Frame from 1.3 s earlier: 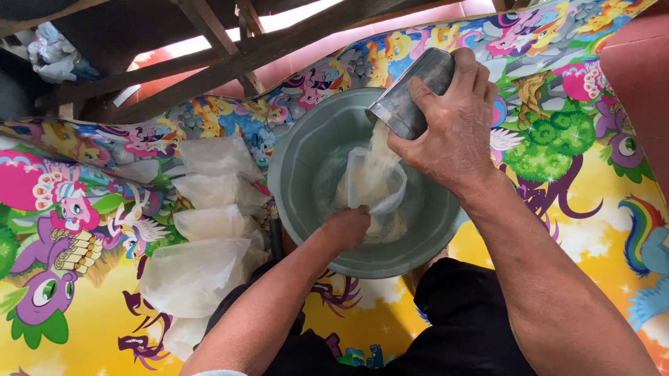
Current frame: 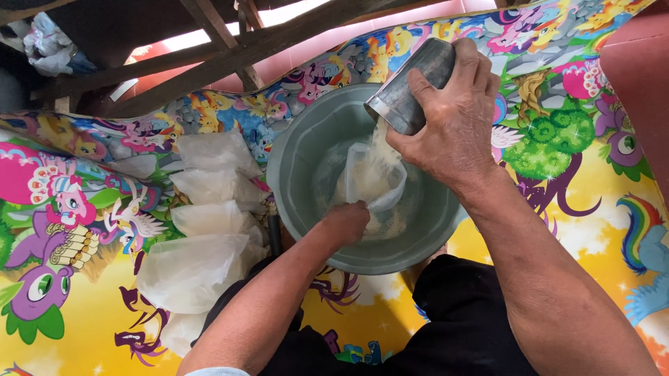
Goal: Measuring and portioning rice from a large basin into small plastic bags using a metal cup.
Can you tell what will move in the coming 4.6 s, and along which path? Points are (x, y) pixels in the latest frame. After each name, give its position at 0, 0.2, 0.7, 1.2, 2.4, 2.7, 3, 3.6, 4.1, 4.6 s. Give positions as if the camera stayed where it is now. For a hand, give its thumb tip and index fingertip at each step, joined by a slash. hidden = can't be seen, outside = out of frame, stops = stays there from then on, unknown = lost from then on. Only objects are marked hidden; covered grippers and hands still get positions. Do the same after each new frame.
right hand: (393, 124)/(412, 73) (391, 124)/(412, 72) (386, 124)/(408, 73) (387, 121)/(408, 72) (386, 119)/(408, 66) (390, 117)/(409, 65) (388, 115)/(406, 61) (389, 115)/(407, 60) (390, 116)/(406, 61) (386, 121)/(402, 60)

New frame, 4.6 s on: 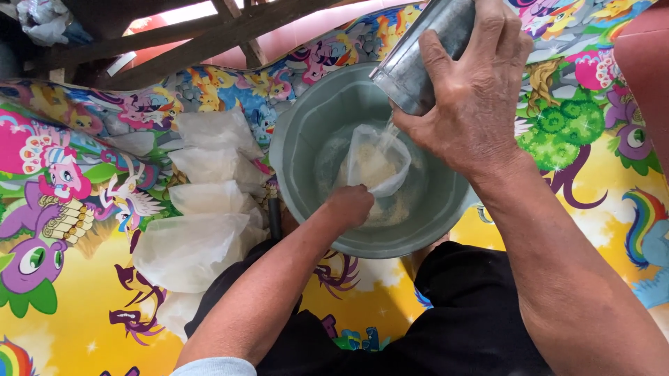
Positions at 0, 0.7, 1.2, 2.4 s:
metal cup: (429, 53) (427, 54) (411, 71) (506, 97)
translucent plastic bag of rice: (378, 161) (380, 160) (378, 160) (403, 163)
left hand: (359, 209)/(359, 209) (360, 207)/(361, 207) (362, 205)/(360, 207) (383, 173)/(390, 160)
right hand: (398, 102)/(421, 34) (398, 100)/(419, 36) (388, 110)/(408, 55) (475, 107)/(524, 70)

